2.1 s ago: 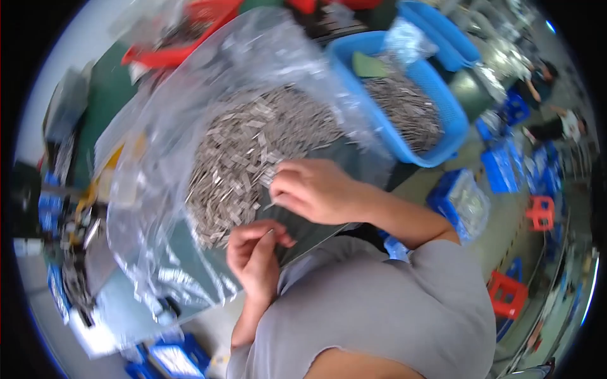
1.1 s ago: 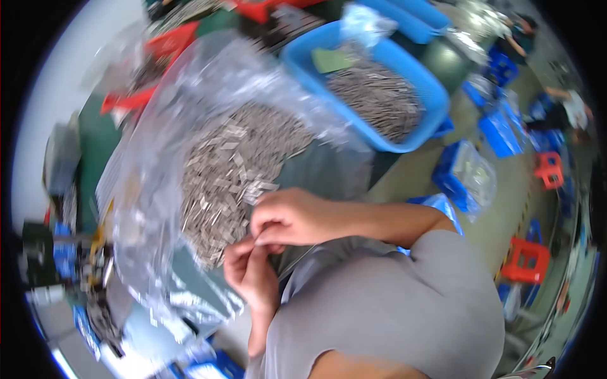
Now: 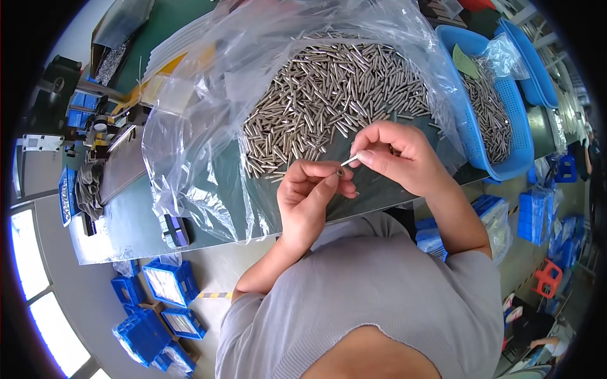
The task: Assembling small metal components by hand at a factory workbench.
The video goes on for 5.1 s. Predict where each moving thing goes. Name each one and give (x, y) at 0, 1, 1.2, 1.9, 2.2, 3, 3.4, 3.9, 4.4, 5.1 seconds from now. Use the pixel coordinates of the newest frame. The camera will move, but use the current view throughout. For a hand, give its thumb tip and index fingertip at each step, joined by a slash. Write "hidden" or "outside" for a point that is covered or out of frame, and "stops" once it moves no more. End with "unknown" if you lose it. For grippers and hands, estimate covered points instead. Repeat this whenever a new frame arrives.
metal pin: (349, 161) (478, 112) hidden hidden hidden hidden hidden hidden hidden hidden
metal pin: hidden (375, 139) (375, 139) (373, 139) (362, 162) (347, 173) (389, 143) hidden hidden hidden
metal pin: hidden (359, 140) (359, 140) (359, 140) (359, 140) (359, 140) (359, 140) (351, 145) (346, 166) (348, 169)
right hand: (363, 153)/(360, 150) (486, 116)/(488, 115) (500, 105)/(501, 94) (385, 142)/(388, 136) (375, 159)/(382, 153) (352, 172)/(359, 166) (396, 131)/(392, 132) (358, 146)/(360, 141) (358, 158)/(354, 156) (352, 170)/(354, 167)

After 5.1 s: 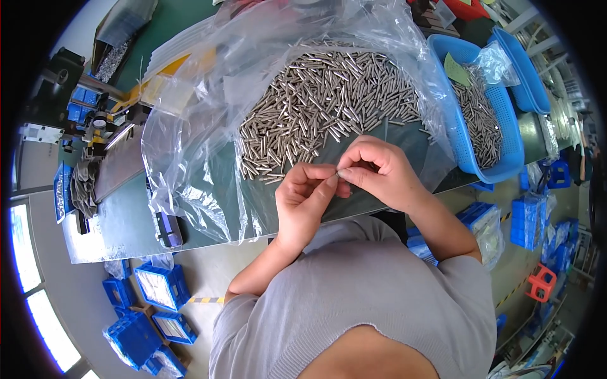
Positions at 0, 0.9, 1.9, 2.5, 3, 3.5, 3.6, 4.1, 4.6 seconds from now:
metal pin: hidden (332, 148) (334, 173) hidden hidden hidden hidden hidden hidden
metal pin: hidden hidden hidden hidden (343, 148) (344, 163) (341, 169) (337, 172) (466, 104)
right hand: (344, 173)/(347, 170) (346, 148)/(343, 142) (339, 174)/(345, 167) (375, 128)/(373, 136) (357, 150)/(360, 145) (360, 156)/(363, 155) (357, 162)/(360, 160) (344, 172)/(349, 167) (479, 114)/(482, 111)

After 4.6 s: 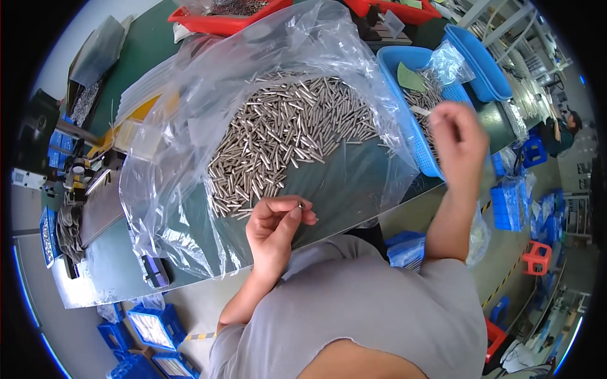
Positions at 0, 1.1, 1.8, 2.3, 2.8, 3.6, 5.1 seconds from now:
metal pin: hidden (314, 176) (304, 200) (334, 154) hidden hidden hidden
metal pin: hidden hidden hidden hidden (294, 172) (305, 189) hidden
right hand: (435, 117)/(437, 114) (326, 171)/(330, 168) (307, 199)/(315, 192) (340, 131)/(331, 134) (301, 174)/(305, 164) (310, 179)/(312, 178) (324, 185)/(325, 181)

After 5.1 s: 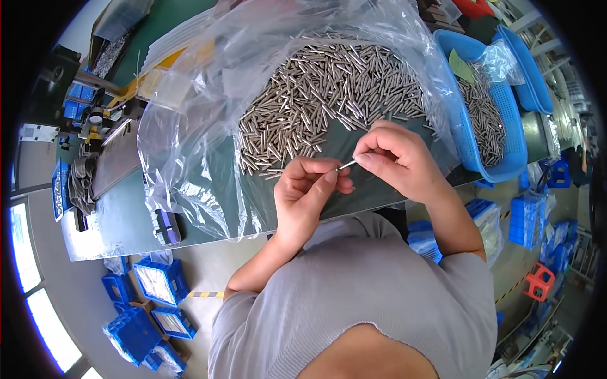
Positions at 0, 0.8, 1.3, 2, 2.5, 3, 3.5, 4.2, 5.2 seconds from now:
metal pin: (347, 165) (392, 134) hidden hidden hidden hidden hidden hidden hidden
metal pin: hidden hidden (341, 141) (349, 169) (341, 170) hidden hidden hidden hidden
metal pin: hidden hidden hidden (353, 132) (353, 132) (353, 132) (351, 141) (340, 167) hidden
right hand: (362, 158)/(365, 155) (402, 112)/(397, 117) (353, 142)/(357, 133) (366, 167)/(371, 163) (345, 170)/(349, 167) (389, 125)/(381, 130) (365, 140)/(367, 135) (348, 166)/(350, 163) (452, 104)/(454, 89)

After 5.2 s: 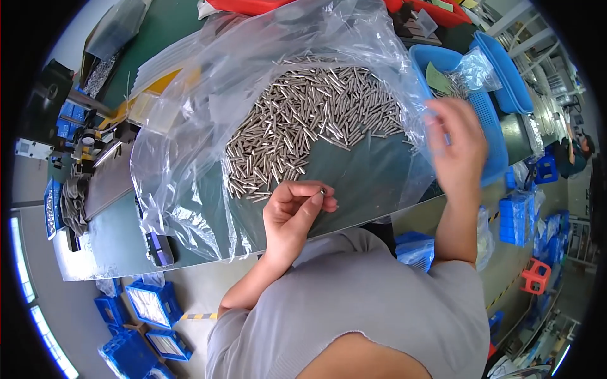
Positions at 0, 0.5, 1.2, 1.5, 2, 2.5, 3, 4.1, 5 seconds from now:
metal pin: hidden (330, 164) (331, 189) (326, 192) (344, 181) hidden hidden hidden hidden
metal pin: hidden hidden hidden hidden hidden (344, 161) (330, 183) hidden hidden
metal pin: hidden hidden hidden hidden hidden hidden (330, 147) (330, 147) (323, 182)
right hand: (431, 119)/(432, 105) (343, 166)/(341, 159) (341, 181)/(349, 176) (331, 188)/(339, 183) (353, 172)/(355, 169) (352, 167)/(353, 159) (341, 178)/(339, 177) (339, 155)/(338, 144) (331, 176)/(333, 174)

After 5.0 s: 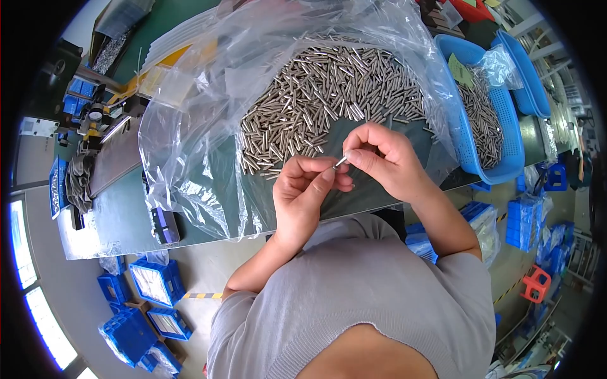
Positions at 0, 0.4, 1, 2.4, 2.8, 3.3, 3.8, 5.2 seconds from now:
small metal ring: (334, 168) (336, 170) (369, 229) (336, 182) (323, 167) (323, 167) (325, 167) (317, 170)
metal pin: hidden hidden hidden hidden (346, 141) (347, 150) (331, 160) hidden
left hand: (327, 170)/(329, 164) (329, 172)/(330, 168) (360, 230)/(365, 230) (327, 186)/(328, 180) (314, 172)/(316, 165) (314, 170)/(316, 165) (315, 170)/(318, 165) (310, 175)/(309, 170)
right hand: (350, 155)/(352, 154) (346, 156)/(345, 155) (294, 177)/(283, 161) (372, 123)/(375, 118) (353, 142)/(355, 136) (349, 141)/(350, 141) (343, 156)/(345, 153) (353, 156)/(351, 146)

